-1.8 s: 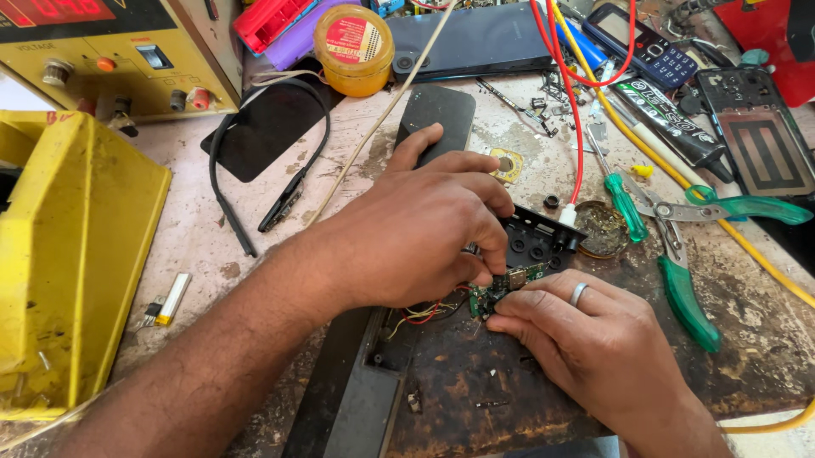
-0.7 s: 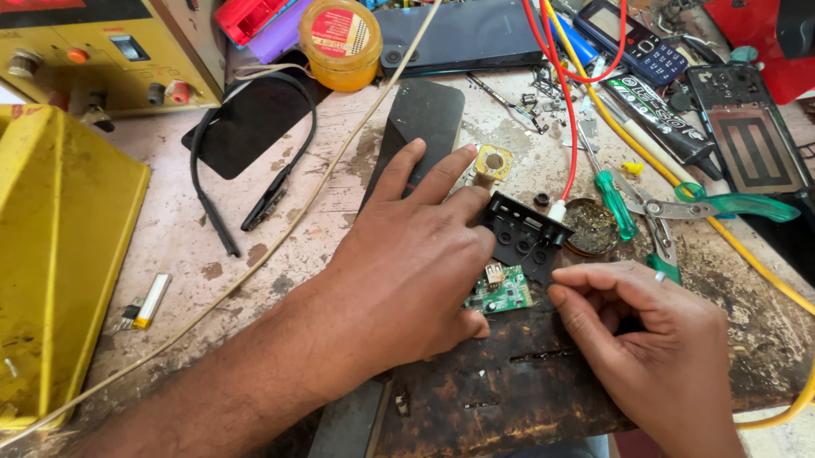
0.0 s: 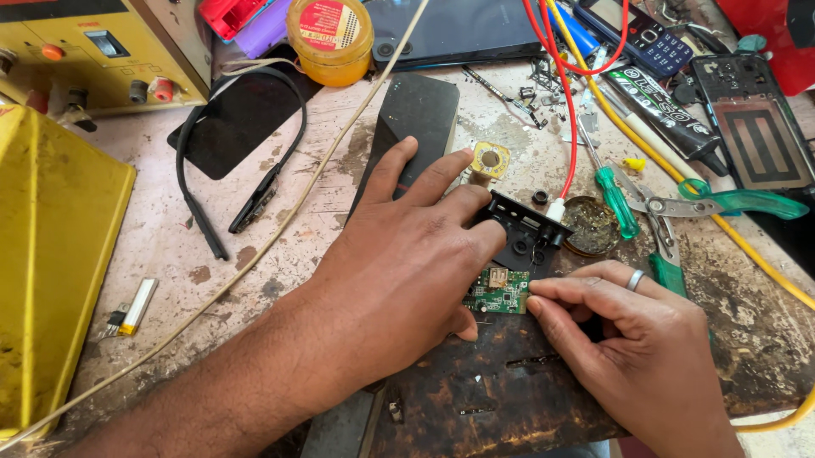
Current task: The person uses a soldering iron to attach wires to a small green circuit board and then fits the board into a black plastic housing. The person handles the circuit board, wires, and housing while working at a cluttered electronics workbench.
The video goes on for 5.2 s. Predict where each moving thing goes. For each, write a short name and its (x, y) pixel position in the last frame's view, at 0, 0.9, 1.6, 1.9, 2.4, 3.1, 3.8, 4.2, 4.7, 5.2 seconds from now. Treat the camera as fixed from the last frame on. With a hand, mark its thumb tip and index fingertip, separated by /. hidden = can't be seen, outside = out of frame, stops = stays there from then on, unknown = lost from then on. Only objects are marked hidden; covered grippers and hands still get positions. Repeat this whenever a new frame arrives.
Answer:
small green circuit board: (498, 291) (498, 292) (499, 291) (498, 291) (501, 294) (489, 303) (479, 305) (488, 308) (503, 299) (501, 294)
left hand: (458, 331)/(479, 242) (461, 331)/(481, 244) (460, 330)/(477, 243) (464, 314)/(465, 254) (468, 315)/(456, 270) (458, 331)/(473, 267) (438, 292)/(431, 283) (453, 323)/(448, 302) (459, 313)/(450, 294) (459, 316)/(453, 294)
right hand: (543, 305)/(543, 286) (541, 306)/(543, 285) (536, 309)/(543, 286) (523, 327)/(542, 289) (534, 319)/(546, 290) (563, 293)/(567, 272) (474, 337)/(502, 303) (481, 341)/(516, 315) (563, 304)/(612, 269) (536, 291)/(583, 278)

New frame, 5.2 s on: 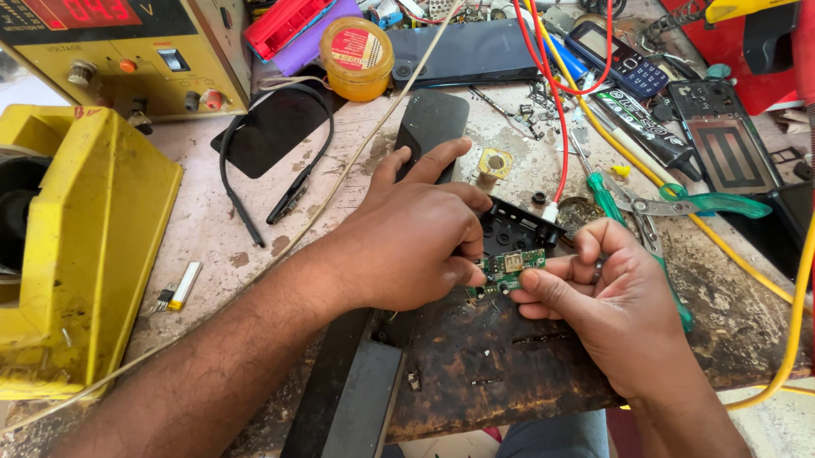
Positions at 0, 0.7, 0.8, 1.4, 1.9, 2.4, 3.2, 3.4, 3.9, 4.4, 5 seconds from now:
small green circuit board: (508, 271) (507, 271) (506, 271) (508, 269) (514, 282) (506, 236) (511, 232) stops
left hand: (473, 287)/(467, 270) (470, 287)/(467, 270) (471, 287)/(467, 271) (472, 287)/(467, 267) (495, 323)/(484, 249) (481, 261)/(464, 251) (489, 250)/(476, 251) (490, 247)/(476, 250) (490, 248)/(475, 253) (489, 247)/(476, 249) (488, 254)/(475, 250)
right hand: (538, 271)/(579, 258) (533, 265)/(569, 261) (533, 265)/(569, 261) (536, 265)/(570, 260) (546, 258)/(561, 256) (586, 251)/(582, 252) (550, 255)/(557, 242) (546, 262)/(559, 247) (535, 261)/(545, 235) (528, 264)/(537, 251) (531, 268)/(545, 257)

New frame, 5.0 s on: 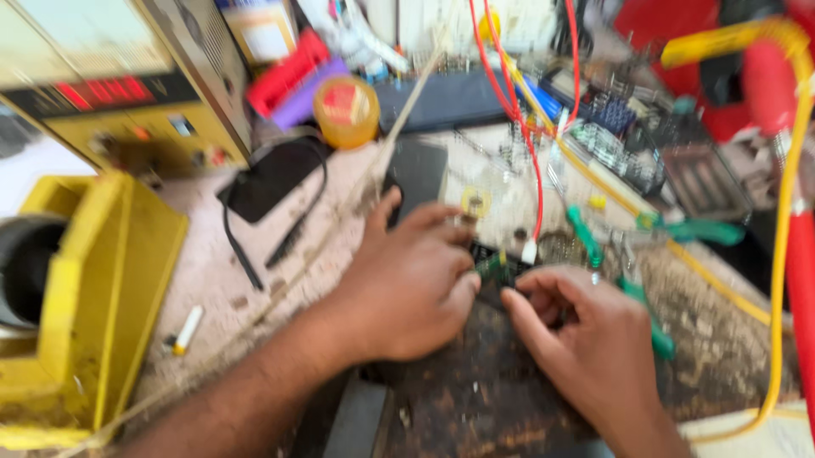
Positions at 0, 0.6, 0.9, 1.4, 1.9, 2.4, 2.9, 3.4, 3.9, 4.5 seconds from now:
off-white charging cable: (337, 229) (337, 229) (337, 229) (337, 229) (337, 229) (311, 236) (316, 236) (322, 248) (271, 281) (271, 281)
red charging cable: (526, 134) (526, 134) (526, 134) (507, 110) (526, 196) (516, 189) (516, 189) (516, 189) (510, 136) (530, 206)
left hand: (469, 289)/(459, 285) (467, 288)/(456, 285) (465, 288)/(454, 281) (468, 285)/(456, 277) (464, 289)/(453, 284) (464, 291)/(453, 285) (464, 292)/(448, 291) (466, 294)/(454, 287) (482, 298)/(464, 287) (481, 271)/(460, 254)
right hand: (515, 300)/(528, 289) (535, 131)/(542, 110) (470, 15)/(488, 27) outside/(464, 1) (481, 8)/(499, 13) (438, 15)/outside outside (435, 55)/(409, 43) outside/(480, 8) outside

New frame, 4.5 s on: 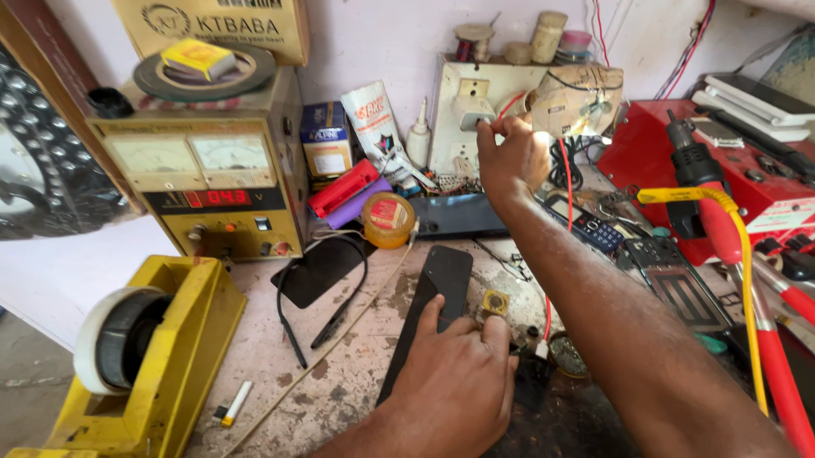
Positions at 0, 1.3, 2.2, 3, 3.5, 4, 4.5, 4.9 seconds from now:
small green circuit board: hidden hidden (530, 390) (521, 391) (520, 393) (520, 391) (521, 390) (512, 410)
red charging cable: (548, 309) (539, 258) stops
left hand: (510, 364)/(490, 348) (506, 366)/(489, 349) (524, 415)/(498, 375) (507, 420)/(511, 354) (503, 417)/(515, 353) (507, 421)/(512, 354) (510, 418)/(510, 350) (505, 443)/(512, 353)
right hand: (481, 125)/(495, 129) (508, 216)/(530, 187) (567, 415)/(563, 380) (546, 429)/(550, 408) (547, 427)/(549, 410) (548, 426)/(550, 410) (548, 423)/(551, 408) (577, 408)/(576, 392)

